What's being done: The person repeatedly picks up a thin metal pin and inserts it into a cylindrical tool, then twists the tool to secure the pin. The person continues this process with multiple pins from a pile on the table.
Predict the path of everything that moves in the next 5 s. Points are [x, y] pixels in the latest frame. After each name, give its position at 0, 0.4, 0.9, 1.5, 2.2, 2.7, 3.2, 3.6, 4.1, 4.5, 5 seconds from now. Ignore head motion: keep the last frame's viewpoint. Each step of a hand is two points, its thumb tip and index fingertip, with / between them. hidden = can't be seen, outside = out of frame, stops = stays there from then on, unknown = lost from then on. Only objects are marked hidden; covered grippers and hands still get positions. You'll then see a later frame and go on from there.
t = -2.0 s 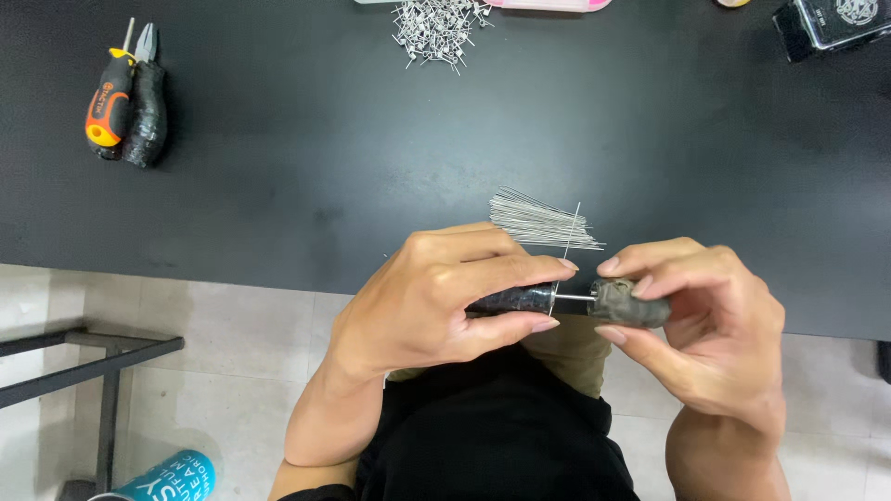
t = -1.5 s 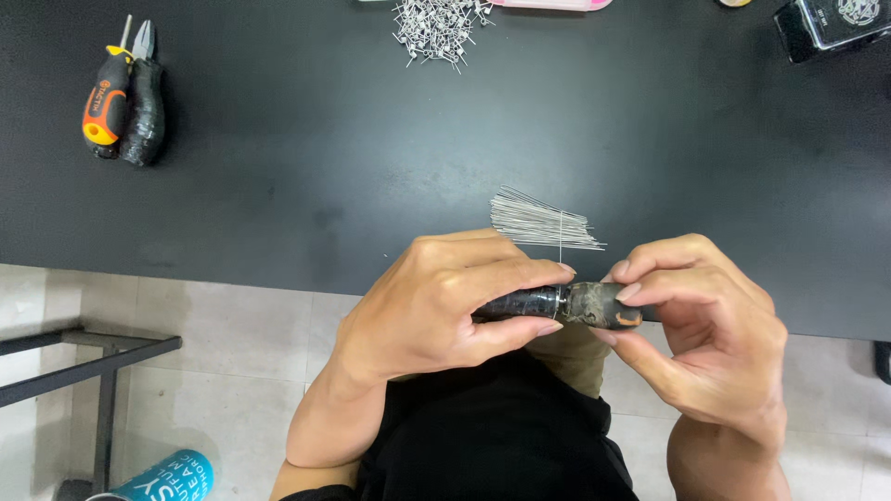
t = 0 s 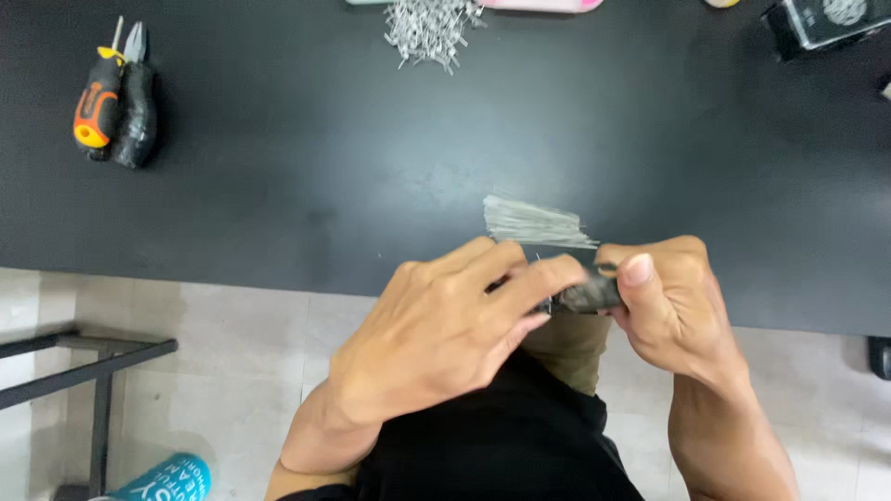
black taped tool with metal rod tip: [529, 298] [525, 294] [525, 290] [495, 281] [395, 181] [443, 243] [488, 326] [491, 326] [490, 327] [507, 299] [512, 298]
gray cylindrical winding tool with center hole: [590, 289] [584, 284] [576, 281] [649, 244] [631, 250] [658, 242] [680, 284] [665, 281] [662, 278] [616, 308] [596, 301]
thin metal pin: [544, 289] [546, 296] [544, 283] [531, 276] hidden hidden hidden hidden hidden hidden hidden
thin metal pin: hidden hidden hidden hidden hidden hidden [558, 331] [555, 328] [557, 316] [556, 275] [555, 258]
left hand: [532, 314]/[570, 273] [529, 309]/[561, 266] [527, 305]/[559, 213] [526, 292]/[529, 258] [418, 195]/[394, 74] [481, 261]/[498, 207] [514, 356]/[567, 302] [518, 359]/[565, 313] [521, 358]/[555, 326] [544, 332]/[557, 272] [545, 319]/[555, 267]
right hand: [633, 258]/[631, 323] [626, 253]/[633, 315] [604, 259]/[637, 299] [603, 214]/[610, 218] [567, 240]/[581, 219] [596, 213]/[593, 215] [596, 293]/[597, 294] [588, 290]/[588, 293] [587, 303]/[591, 273] [600, 337]/[640, 297] [579, 325]/[607, 301]

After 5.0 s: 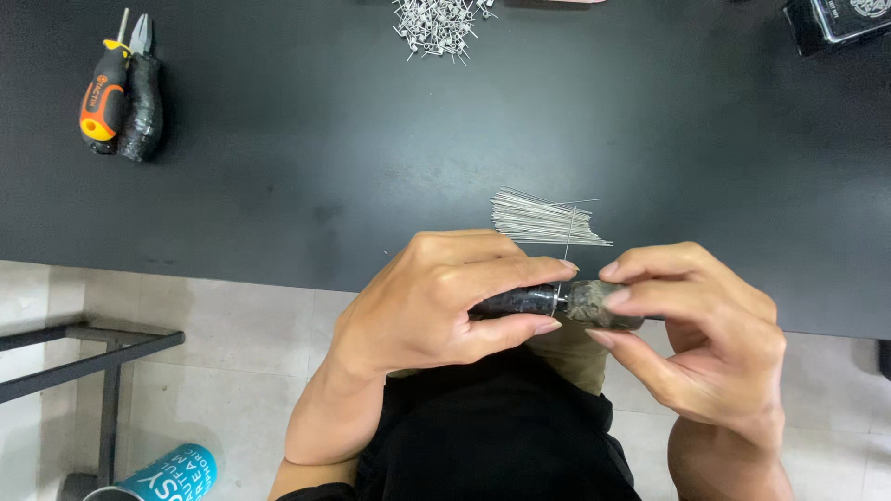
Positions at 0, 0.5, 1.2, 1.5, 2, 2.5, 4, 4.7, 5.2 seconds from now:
black taped tool with metal rod tip: [521, 299] [526, 307] [543, 299] [536, 295] [539, 298] [531, 293] [423, 202] [464, 285] [496, 329]
gray cylindrical winding tool with center hole: [606, 303] [600, 310] [599, 287] [593, 280] [597, 284] [584, 285] [640, 250] [740, 259] [685, 278]
thin metal pin: [565, 259] [554, 277] [567, 331] [557, 311] [559, 307] [545, 286] [510, 19] stops
thin metal pin: hidden hidden hidden hidden hidden hidden hidden [603, 280] [568, 329]
left hand: [554, 321]/[565, 269] [555, 336]/[561, 281] [546, 315]/[566, 262] [539, 310]/[563, 261] [546, 318]/[574, 230] [535, 314]/[574, 211] [452, 221]/[428, 95] [497, 312]/[532, 263] [523, 367]/[575, 312]
right hand: [588, 328]/[617, 303] [587, 343]/[629, 297] [600, 344]/[610, 252] [635, 294]/[581, 242] [591, 310]/[594, 266] [611, 264]/[637, 306] [579, 231]/[585, 228] [645, 256]/[660, 256] [604, 289]/[607, 290]

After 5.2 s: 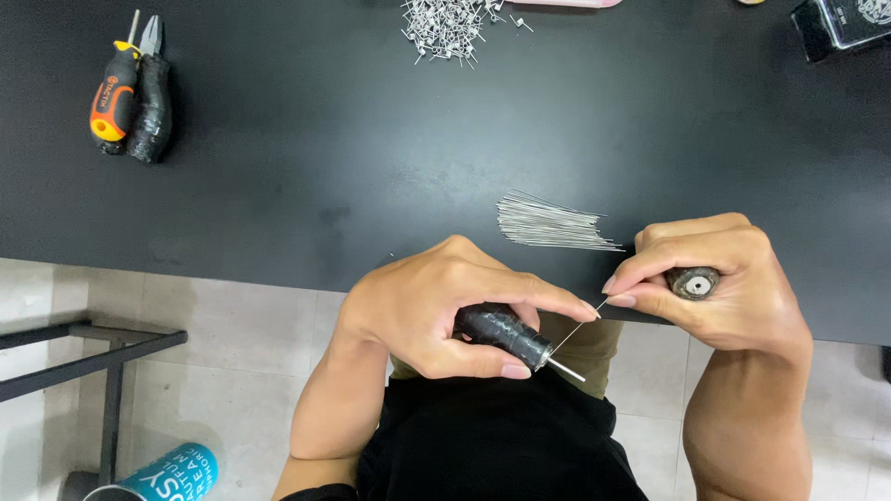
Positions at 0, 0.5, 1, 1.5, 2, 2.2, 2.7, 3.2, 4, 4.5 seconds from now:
black taped tool with metal rod tip: [503, 331] [505, 333] [506, 334] [510, 317] [525, 304] [529, 307] [544, 317] [540, 297] [555, 302] [555, 304]
gray cylindrical winding tool with center hole: [692, 281] [689, 282] [689, 283] [641, 278] [625, 309] [611, 310] [615, 319] [629, 303] [612, 285] [612, 290]
thin metal pin: [574, 331] [571, 334] [572, 332] [567, 291] [574, 267] [571, 267] [570, 288] [568, 283] [565, 276] [577, 308]
left hand: [529, 369]/[582, 315] [534, 373]/[579, 329] [536, 371]/[575, 337] [549, 351]/[572, 293] [562, 324]/[576, 276] [563, 327]/[573, 275] [567, 339]/[571, 293] [567, 308]/[620, 279] [552, 311]/[584, 270] [562, 318]/[559, 283]
right hand: [610, 292]/[614, 293] [610, 292]/[613, 293] [607, 292]/[612, 291] [663, 289]/[653, 262] [608, 335]/[632, 322] [605, 333]/[630, 314] [616, 350]/[634, 296] [684, 274]/[656, 341] [665, 258]/[611, 305] [608, 355]/[609, 246]

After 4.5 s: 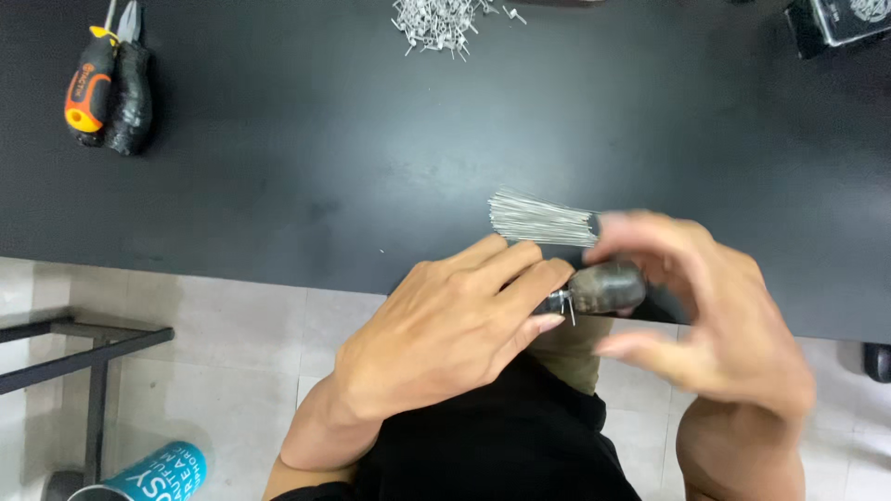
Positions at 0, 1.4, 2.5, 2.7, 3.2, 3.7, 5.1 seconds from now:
black taped tool with metal rod tip: [548, 302] [496, 276] [447, 256] [483, 308] [498, 329] [503, 330] [556, 323]
gray cylindrical winding tool with center hole: [606, 288] [657, 247] [715, 246] [723, 284] [684, 287] [654, 276] [613, 315]
thin metal pin: [571, 306] [533, 271] hidden hidden hidden hidden hidden
thin metal pin: hidden hidden [593, 232] [586, 322] [564, 332] [570, 302] [585, 371]
left hand: [556, 317]/[553, 281] [523, 291]/[531, 255] [488, 277]/[508, 233] [512, 339]/[558, 287] [523, 364]/[577, 314] [531, 351]/[566, 314] [564, 334]/[597, 265]
right hand: [601, 354]/[603, 243] [613, 216]/[612, 216] [622, 225]/[634, 230] [623, 293]/[634, 287] [600, 292]/[603, 298] [631, 317]/[638, 254] [666, 292]/[634, 336]

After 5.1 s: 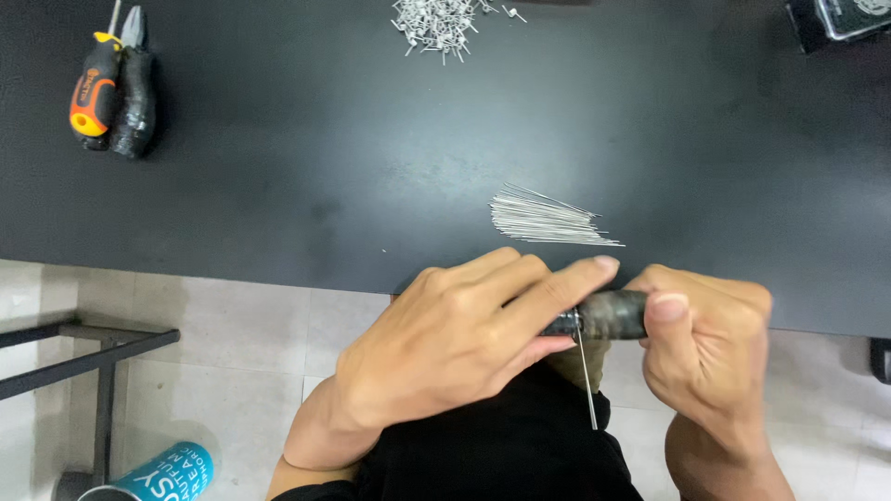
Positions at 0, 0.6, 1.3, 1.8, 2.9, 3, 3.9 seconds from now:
black taped tool with metal rod tip: [557, 323] [553, 308] [545, 296] [541, 300] [501, 278] [494, 274] [475, 218]
gray cylindrical winding tool with center hole: [614, 315] [607, 298] [602, 283] [596, 289] [673, 246] [671, 247] [658, 253]
thin metal pin: [586, 370] [575, 341] [567, 306] [560, 299] [537, 272] [531, 269] [509, 213]
left hand: [566, 334]/[597, 265] [559, 317]/[591, 257] [546, 307]/[558, 266] [546, 322]/[569, 240] [524, 291]/[531, 262] [518, 289]/[526, 257] [490, 231]/[511, 206]
right hand: [666, 292]/[635, 335] [595, 315]/[608, 282] [590, 327]/[598, 271] [595, 308]/[583, 271] [620, 220]/[636, 227] [620, 219]/[634, 228] [604, 230]/[608, 219]

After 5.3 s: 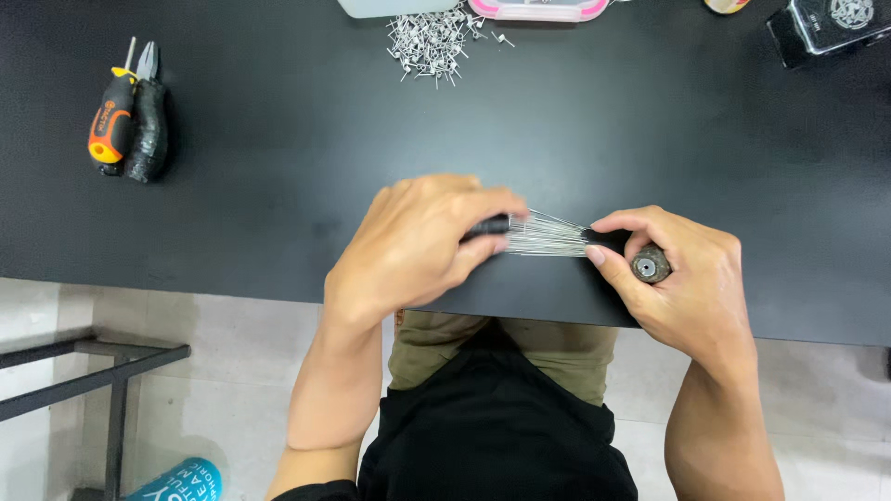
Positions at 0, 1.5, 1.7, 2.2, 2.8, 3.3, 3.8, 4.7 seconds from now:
black taped tool with metal rod tip: [486, 225] [494, 147] [447, 200] [409, 234] [411, 235] [412, 239] stops
gray cylindrical winding tool with center hole: [650, 264] [673, 107] [673, 86] [672, 57] [757, 94] [596, 315] [595, 306] [605, 268]
thin metal pin: hidden [623, 23] [631, 6] [618, 25] stops
left hand: [498, 238]/[518, 217] [507, 165]/[498, 139] [476, 210]/[468, 182] [436, 236]/[439, 225] [440, 240]/[443, 223] [441, 242]/[443, 227] stops
right hand: [593, 242]/[598, 233] [614, 119]/[624, 43] [614, 97]/[627, 22] [617, 62]/[624, 4] [691, 102]/[700, 69] [578, 304]/[603, 196] [572, 290]/[589, 193] [551, 252]/[561, 250]

